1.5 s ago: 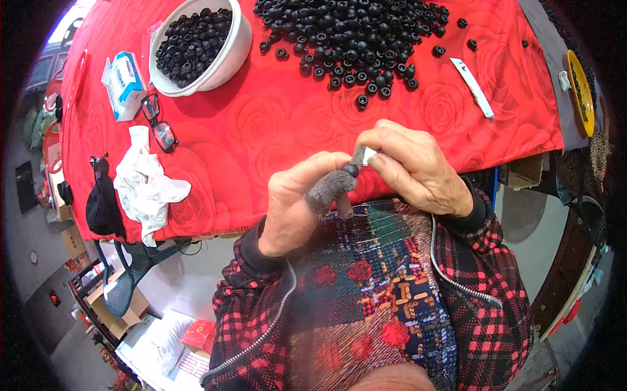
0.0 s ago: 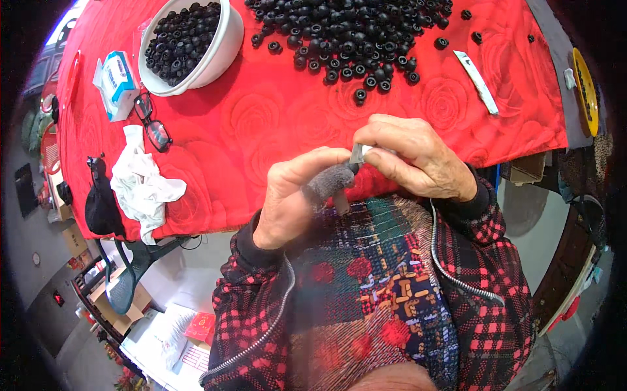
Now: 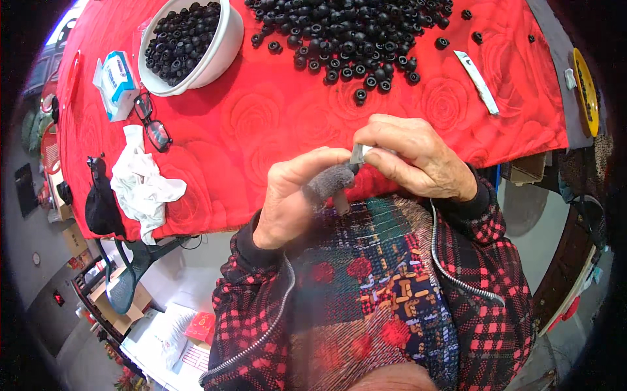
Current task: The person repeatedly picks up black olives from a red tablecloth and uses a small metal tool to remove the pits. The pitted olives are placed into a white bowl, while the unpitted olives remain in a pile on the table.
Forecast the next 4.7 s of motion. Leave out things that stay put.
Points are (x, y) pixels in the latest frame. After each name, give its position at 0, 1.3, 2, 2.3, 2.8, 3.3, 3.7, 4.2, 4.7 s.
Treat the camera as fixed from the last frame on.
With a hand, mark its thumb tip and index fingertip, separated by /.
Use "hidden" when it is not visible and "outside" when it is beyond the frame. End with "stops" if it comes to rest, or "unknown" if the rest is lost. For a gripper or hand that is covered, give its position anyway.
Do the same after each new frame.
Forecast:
small white-handled utility knife: (361, 153) (364, 163) (394, 144) (391, 141) (403, 139) (392, 156) (390, 173) (398, 185) (400, 170)
black olive-like bead: (353, 168) (345, 157) hidden hidden hidden hidden hidden hidden hidden
black olive-like bead: (360, 96) (360, 96) (360, 96) (360, 96) (356, 126) (352, 160) (356, 168) (360, 189) (348, 170)
left hand: (341, 178)/(354, 158) (325, 162)/(345, 149) (230, 117)/(232, 94) (146, 51)/(128, 40) (363, 99)/(357, 85) (333, 153)/(355, 155) (347, 166)/(359, 168) (348, 185)/(362, 193) (337, 177)/(354, 163)
right hand: (370, 158)/(362, 147) (358, 169)/(345, 141) (380, 137)/(386, 129) (382, 129)/(387, 122) (387, 125)/(392, 117) (361, 167)/(354, 143) (361, 177)/(353, 158) (359, 201)/(356, 174) (380, 193)/(375, 154)

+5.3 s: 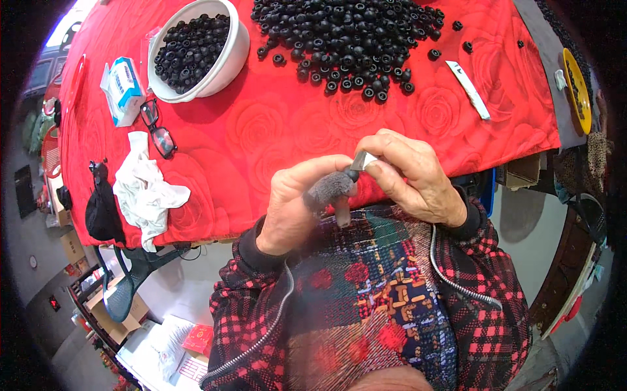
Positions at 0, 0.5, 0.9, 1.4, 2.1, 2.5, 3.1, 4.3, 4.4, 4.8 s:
small white-handled utility knife: (365, 161) (364, 163) (365, 161) (369, 142) (360, 154) (357, 178) (378, 153) (364, 157) stops
black olive-like bead: (352, 174) (354, 176) (355, 172) (343, 158) (351, 168) (335, 153) (345, 158) (342, 171) stops
left hand: (338, 180)/(353, 164) (335, 182)/(352, 166) (341, 169)/(357, 162) (328, 162)/(343, 151) (332, 169)/(350, 158) (319, 156)/(339, 146) (329, 176)/(331, 151) (331, 178)/(345, 162) (332, 176)/(345, 160) (328, 173)/(344, 154)
right hand: (372, 167)/(364, 155) (371, 170)/(365, 158) (370, 172)/(363, 163) (373, 146)/(365, 142) (366, 161)/(360, 151) (366, 181)/(361, 171) (349, 172)/(348, 154) (373, 165)/(363, 149) stops

